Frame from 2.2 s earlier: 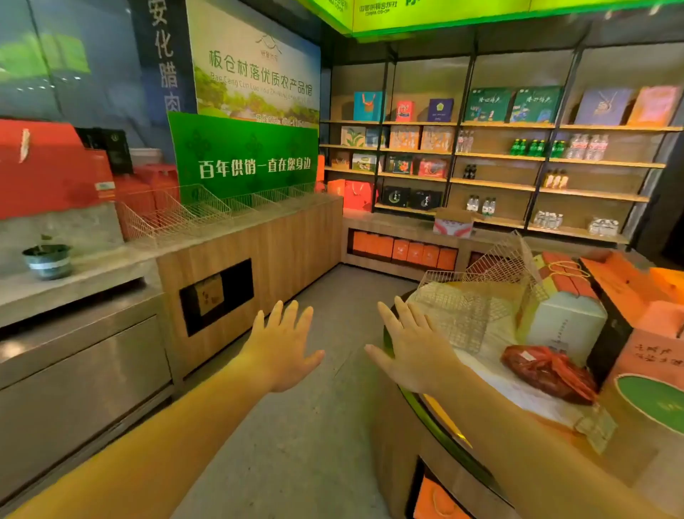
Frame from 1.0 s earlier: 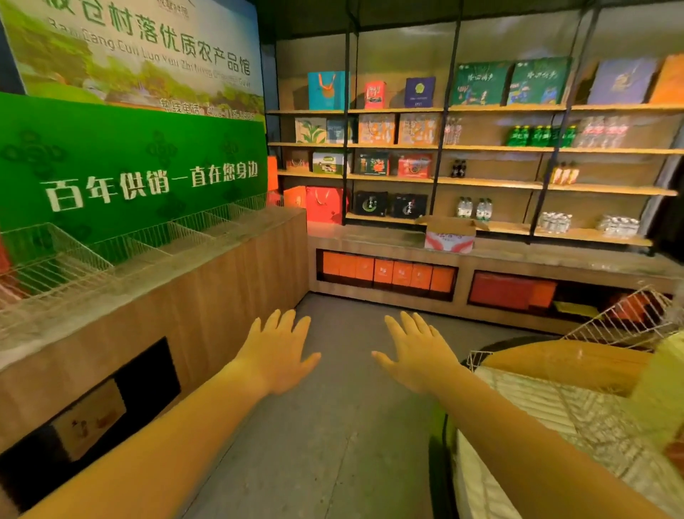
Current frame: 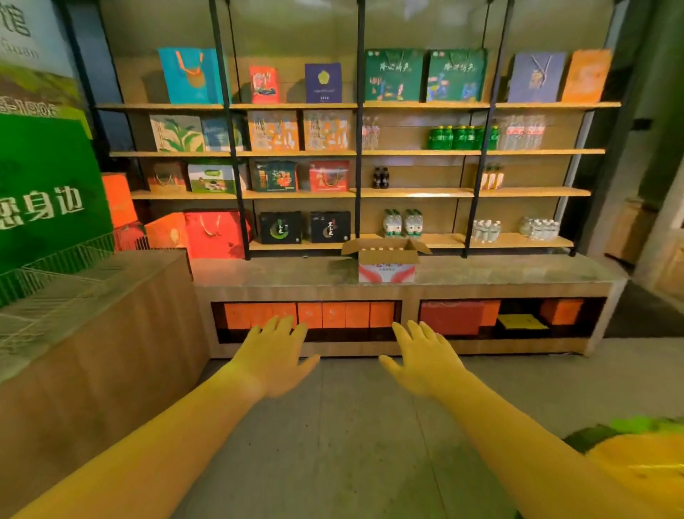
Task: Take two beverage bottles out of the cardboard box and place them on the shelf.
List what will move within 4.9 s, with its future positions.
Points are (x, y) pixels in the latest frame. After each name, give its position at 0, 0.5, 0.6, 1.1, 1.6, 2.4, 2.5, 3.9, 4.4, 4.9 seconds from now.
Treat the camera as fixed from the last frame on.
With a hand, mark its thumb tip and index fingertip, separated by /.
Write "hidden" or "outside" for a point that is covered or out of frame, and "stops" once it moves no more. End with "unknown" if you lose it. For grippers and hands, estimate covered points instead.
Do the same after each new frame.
brown Nescafe coffee bottle: hidden hidden hidden hidden hidden (374, 246) (374, 246) (372, 253) (374, 240) (383, 226)
brown Nescafe coffee bottle: hidden hidden hidden hidden hidden (398, 246) (398, 246) (398, 256) (398, 240) (403, 219)
left hand: (317, 353)/(305, 320) (338, 257)/(335, 241) (345, 253)/(343, 238) (372, 225)/(367, 218) (373, 222)/(371, 212) (379, 239)/(375, 235) (380, 243)/(374, 240) (374, 255)/(374, 253) (377, 238)/(376, 237) (387, 225)/(386, 223)
right hand: (382, 353)/(397, 319) (369, 268)/(384, 253) (372, 263)/(388, 249) (391, 230)/(401, 224) (394, 223)/(400, 216) (394, 237)/(399, 236) (395, 240)/(399, 239) (396, 257)/(396, 257) (399, 242)/(398, 239) (401, 217)/(402, 219)

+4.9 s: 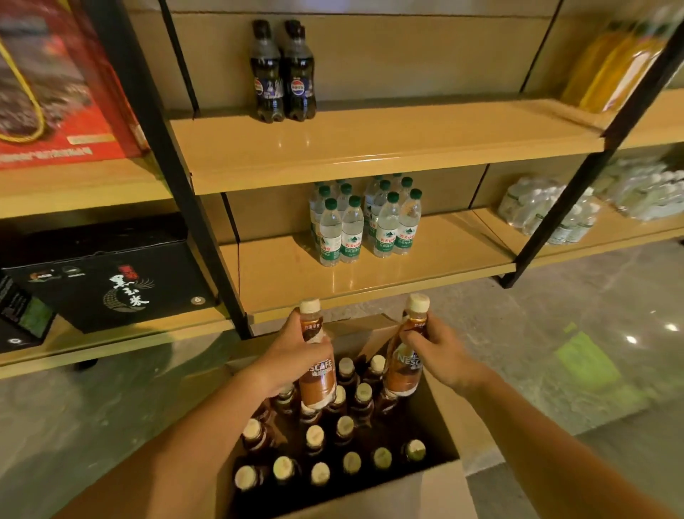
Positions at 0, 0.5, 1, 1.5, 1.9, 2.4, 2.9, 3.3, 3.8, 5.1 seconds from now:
brown Nescafe coffee bottle: (315, 358) (479, 268) outside outside outside outside outside outside outside (683, 58)
brown Nescafe coffee bottle: (407, 348) (603, 274) outside outside outside outside outside outside outside outside
left hand: (333, 347)/(324, 323) (503, 268)/(489, 232) outside outside outside outside outside outside outside/(672, 62) outside
right hand: (397, 328)/(398, 321) (586, 253)/(597, 236) outside outside outside outside outside outside outside outside

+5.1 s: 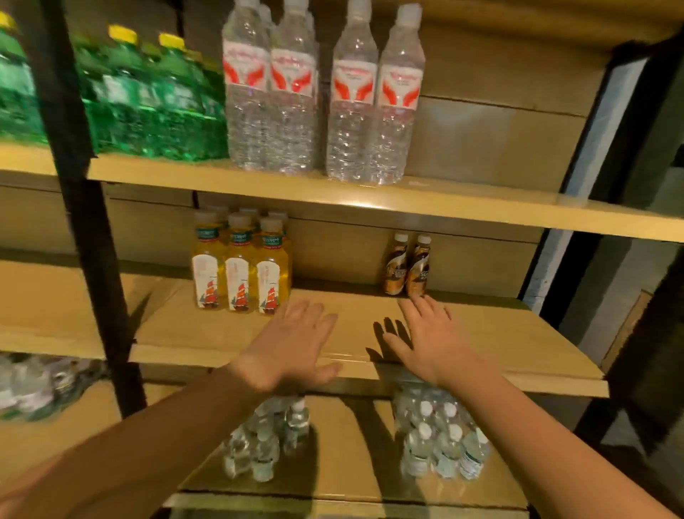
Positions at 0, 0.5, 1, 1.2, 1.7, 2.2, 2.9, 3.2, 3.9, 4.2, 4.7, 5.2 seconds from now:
brown Nescafe coffee bottle: hidden hidden outside outside outside outside outside outside outside outside (340, 287) (439, 286)
brown Nescafe coffee bottle: hidden hidden outside outside outside outside outside outside outside outside (419, 324) (490, 289)
left hand: (346, 360)/(338, 307) outside outside outside outside outside outside outside outside outside (357, 270)/(362, 258) (445, 274)/(436, 280)
right hand: (385, 328)/(399, 295) outside outside outside outside outside outside outside outside outside (426, 304)/(426, 286) (488, 281)/(488, 282)

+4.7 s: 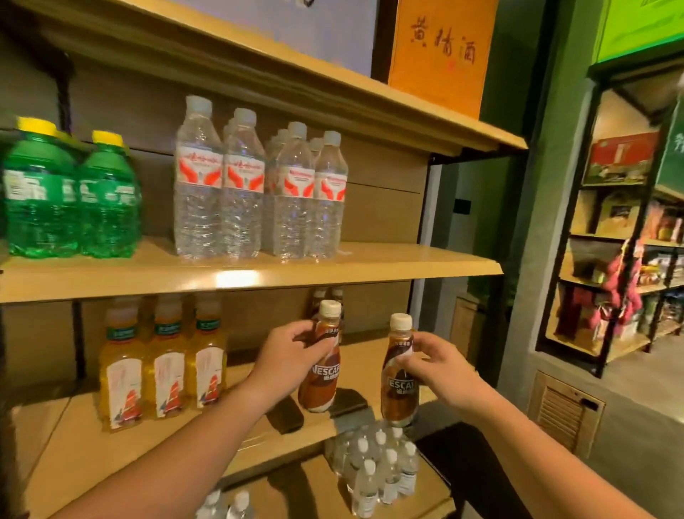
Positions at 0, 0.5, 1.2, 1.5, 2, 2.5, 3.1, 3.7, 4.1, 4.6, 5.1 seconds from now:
brown Nescafe coffee bottle: (321, 358) (364, 333) (365, 328) (359, 322) (353, 317) stops
brown Nescafe coffee bottle: (400, 372) (401, 326) (389, 326) (378, 321) (370, 314) stops
left hand: (334, 340)/(331, 328) (368, 321)/(360, 328) (379, 345)/(359, 337) (370, 339)/(354, 333) (361, 334)/(348, 328) (358, 332)/(348, 332) (378, 364)/(352, 342) outside unknown
right hand: (397, 355)/(395, 341) (397, 320)/(397, 320) (390, 338)/(386, 330) (379, 338)/(381, 334) (373, 327)/(370, 315) (372, 325)/(368, 312) (404, 356)/(401, 331) outside/(203, 502) unknown

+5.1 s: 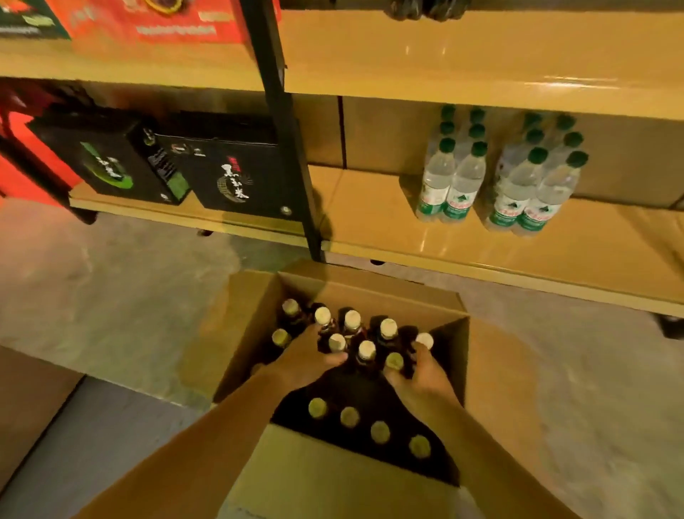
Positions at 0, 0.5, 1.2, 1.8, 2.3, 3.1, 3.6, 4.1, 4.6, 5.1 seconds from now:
brown Nescafe coffee bottle: (337, 346) (338, 348) (335, 331) (548, 254) hidden hidden hidden outside outside outside
brown Nescafe coffee bottle: (394, 365) (392, 369) (392, 354) outside hidden hidden hidden outside outside outside
left hand: (348, 358)/(328, 329) (341, 370)/(344, 342) (343, 355)/(345, 338) (544, 288)/(544, 250) unknown
right hand: (389, 367)/(398, 342) (382, 384)/(390, 360) (378, 368)/(389, 341) (649, 356)/(668, 299) unknown

